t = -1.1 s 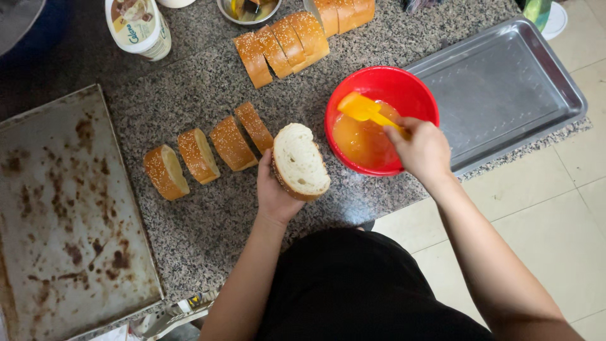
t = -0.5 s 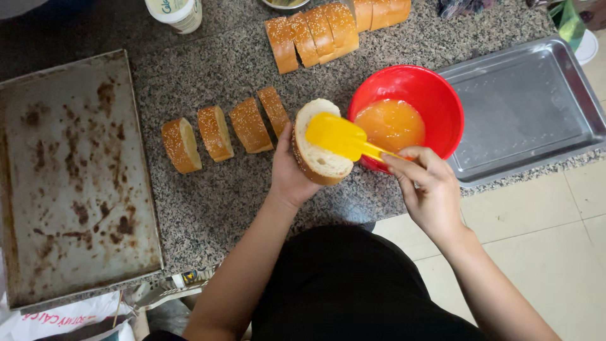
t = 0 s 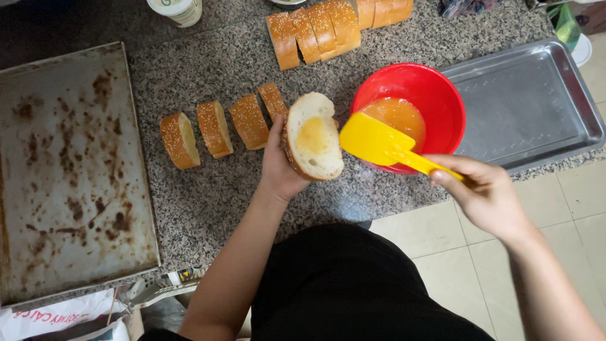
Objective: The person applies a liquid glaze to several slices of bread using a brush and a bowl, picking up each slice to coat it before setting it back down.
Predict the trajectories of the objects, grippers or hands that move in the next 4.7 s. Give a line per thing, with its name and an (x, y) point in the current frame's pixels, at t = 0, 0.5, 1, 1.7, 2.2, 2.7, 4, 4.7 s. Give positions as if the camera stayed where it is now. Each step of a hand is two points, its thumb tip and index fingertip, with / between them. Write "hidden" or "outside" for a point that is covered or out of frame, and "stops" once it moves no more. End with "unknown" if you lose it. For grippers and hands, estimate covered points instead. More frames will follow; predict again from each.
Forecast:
yellow spatula: (395, 149) (361, 135) (392, 116) (384, 150) (370, 119) (354, 135) (360, 131) (348, 150)
sesame bread slice: (313, 137) (327, 153) (320, 145) (306, 129) (326, 151) (322, 142) (315, 135) (316, 149)
left hand: (280, 115)/(318, 105) (301, 123)/(336, 121) (292, 120)/(330, 116) (272, 109)/(312, 99) (298, 120)/(332, 115) (295, 120)/(329, 111) (283, 114)/(316, 101) (285, 126)/(319, 117)
right hand: (434, 177)/(425, 158) (400, 154)/(394, 141) (424, 146)/(424, 131) (422, 171)/(417, 157) (408, 144)/(402, 131) (392, 162)/(386, 148) (388, 164)/(385, 148) (388, 168)/(378, 156)

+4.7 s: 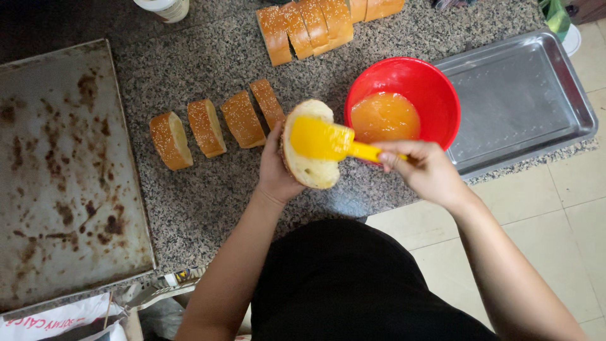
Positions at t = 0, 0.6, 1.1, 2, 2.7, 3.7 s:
yellow spatula: (343, 145) (411, 84) (390, 122) (393, 115) (376, 112) (381, 106)
sesame bread slice: (311, 145) (310, 150) (293, 162) (295, 169) (297, 167) (302, 172)
left hand: (278, 121)/(313, 112) (286, 133)/(303, 128) (280, 162)/(266, 166) (304, 168)/(290, 137) (311, 183)/(295, 144) (313, 187)/(298, 143)
right hand: (383, 163)/(372, 150) (439, 119)/(435, 109) (416, 129)/(418, 126) (422, 121)/(425, 123) (392, 118)/(395, 123) (396, 116)/(403, 114)

